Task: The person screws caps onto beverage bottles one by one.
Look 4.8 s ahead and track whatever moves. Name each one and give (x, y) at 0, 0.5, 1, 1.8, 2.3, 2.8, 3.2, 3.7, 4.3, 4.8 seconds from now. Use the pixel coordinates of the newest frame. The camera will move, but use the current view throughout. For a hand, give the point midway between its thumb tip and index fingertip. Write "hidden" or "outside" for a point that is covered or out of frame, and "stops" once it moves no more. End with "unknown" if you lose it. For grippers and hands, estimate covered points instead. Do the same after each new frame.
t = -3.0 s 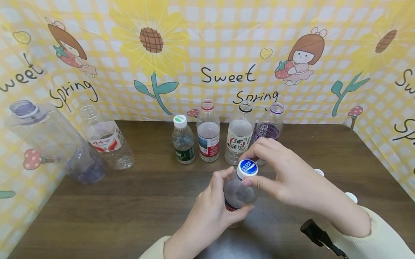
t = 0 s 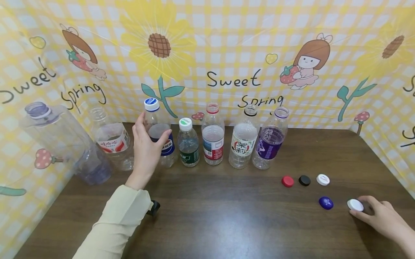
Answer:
clear bottle with red and white label: (114, 141) (114, 141) (114, 141) (114, 141) (114, 141) (118, 146) (130, 151) (176, 163) (221, 179) (234, 185)
plain white cap: (355, 205) (356, 205) (357, 205) (360, 202) (354, 196) (343, 184) (332, 170) (315, 160) (283, 148) (256, 153)
left hand: (151, 121) (149, 121) (141, 122) (102, 122) (101, 126) (106, 132) (116, 139) (167, 153) (214, 168) (229, 175)

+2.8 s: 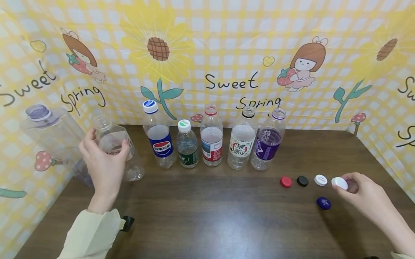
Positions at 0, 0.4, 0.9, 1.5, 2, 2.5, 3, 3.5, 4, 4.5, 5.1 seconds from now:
clear bottle with red and white label: (118, 147) (129, 152) (175, 164) (219, 179) (232, 185) (238, 184) (238, 184) (236, 185) stops
plain white cap: (340, 183) (328, 170) (311, 160) (277, 148) (250, 152) (245, 157) (243, 157) (241, 159) (238, 159) (240, 161) (239, 163)
left hand: (105, 133) (116, 141) (166, 154) (212, 169) (227, 175) (232, 178) (232, 178) (230, 178) stops
right hand: (328, 183) (316, 170) (299, 160) (266, 148) (240, 154) (235, 157) (233, 158) (231, 160) (231, 160) (228, 164) (230, 166)

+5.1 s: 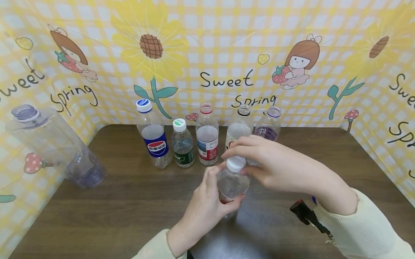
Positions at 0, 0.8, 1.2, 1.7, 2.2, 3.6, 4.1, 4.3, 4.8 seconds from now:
clear bottle with red and white label: (232, 187) (232, 187) (232, 187) (232, 186) (232, 186) (232, 187) (233, 187) (233, 187) (218, 180)
plain white cap: (235, 163) (235, 163) (235, 162) (235, 162) (235, 163) (236, 164) (236, 162) (237, 162) (219, 153)
left hand: (226, 180) (226, 179) (226, 179) (226, 180) (226, 181) (226, 182) (226, 181) (227, 181) (212, 172)
right hand: (226, 165) (224, 166) (223, 166) (224, 165) (223, 167) (226, 163) (274, 151) (291, 160) (305, 172)

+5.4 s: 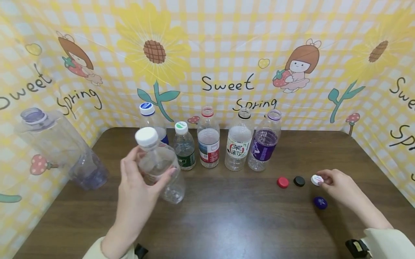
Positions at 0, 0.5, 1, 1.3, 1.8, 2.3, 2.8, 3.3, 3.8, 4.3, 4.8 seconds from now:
clear bottle with red and white label: (161, 168) (128, 160) (118, 155) (120, 148) (123, 145) stops
plain white cap: (147, 137) (109, 128) (99, 124) (104, 121) (107, 117) stops
white cap with printed logo: (317, 180) (317, 181) (316, 183) (317, 183) (317, 184) (318, 185) (318, 184) (319, 184) (324, 172) (313, 161) (295, 161)
left hand: (152, 158) (116, 149) (105, 142) (109, 138) (113, 135) (109, 136) (77, 137) (49, 146) (52, 144) (49, 146) (52, 150)
right hand: (309, 179) (306, 176) (305, 181) (306, 182) (306, 182) (306, 182) (307, 182) (307, 182) (313, 172) (299, 160) (282, 161)

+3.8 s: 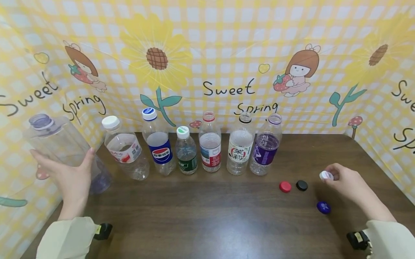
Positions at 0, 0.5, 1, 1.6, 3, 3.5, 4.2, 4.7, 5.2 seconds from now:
large translucent purple bottle: (69, 153) (69, 153) (69, 159) (89, 164) (190, 177) (214, 185) (228, 189) stops
white cap with printed logo: (326, 176) (313, 164) (294, 164) (285, 164) (269, 146) (255, 141) (236, 150) (233, 153) (232, 153)
left hand: (58, 148) (55, 150) (57, 154) (84, 160) (181, 175) (203, 181) (218, 185) (218, 183) (221, 182)
right hand: (316, 175) (301, 163) (283, 164) (275, 164) (258, 147) (243, 144) (223, 152) stops

